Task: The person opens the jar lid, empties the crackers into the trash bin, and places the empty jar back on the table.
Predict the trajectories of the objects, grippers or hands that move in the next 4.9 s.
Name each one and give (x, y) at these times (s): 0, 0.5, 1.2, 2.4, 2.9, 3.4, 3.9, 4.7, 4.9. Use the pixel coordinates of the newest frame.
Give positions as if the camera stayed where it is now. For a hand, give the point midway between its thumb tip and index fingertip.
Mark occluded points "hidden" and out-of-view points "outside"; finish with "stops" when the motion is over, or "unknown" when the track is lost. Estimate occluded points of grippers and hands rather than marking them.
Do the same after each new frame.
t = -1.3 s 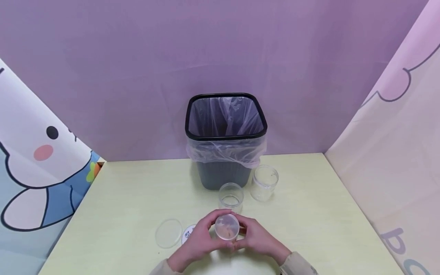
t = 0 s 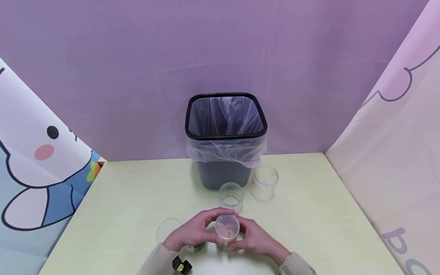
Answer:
small clear jar lid: (228, 226) (225, 222) (213, 216) (188, 213) (190, 215) stops
left hand: (228, 227) (226, 223) (213, 217) (189, 210) (189, 213) (184, 204) (180, 183) (191, 135) (194, 134)

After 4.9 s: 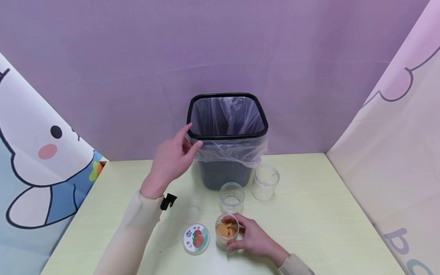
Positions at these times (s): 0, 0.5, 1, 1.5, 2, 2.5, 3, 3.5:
small clear plastic jar: (228, 232) (227, 232) (233, 227) (261, 195) (292, 160) (293, 132) (279, 115) (270, 107)
bunch of orange crackers: (227, 230) (226, 230) (232, 225) (259, 197) (290, 161) (293, 134) (283, 118) (273, 110)
left hand: (195, 134) (194, 124) stops
right hand: (223, 233) (223, 234) (229, 226) (257, 197) (287, 160) (289, 137) (277, 119) (271, 109)

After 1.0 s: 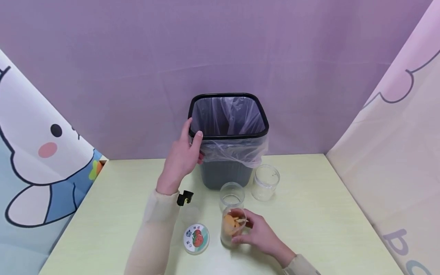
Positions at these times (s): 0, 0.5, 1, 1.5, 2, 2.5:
small clear plastic jar: (233, 227) (261, 196) (292, 160) (294, 132) (280, 115) (271, 108)
bunch of orange crackers: (232, 225) (259, 197) (291, 161) (294, 134) (284, 118) (274, 110)
right hand: (229, 226) (257, 197) (288, 161) (290, 138) (278, 119) (272, 109)

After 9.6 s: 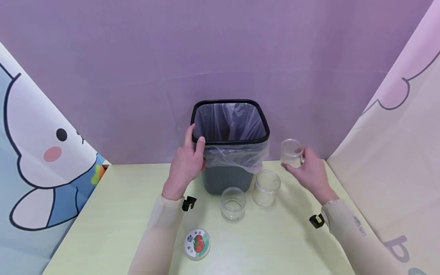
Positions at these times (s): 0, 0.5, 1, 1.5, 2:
small clear plastic jar: (291, 154) (291, 170) (293, 177) (290, 184) (290, 185)
right hand: (290, 159) (288, 172) (290, 178) (287, 188) (286, 188)

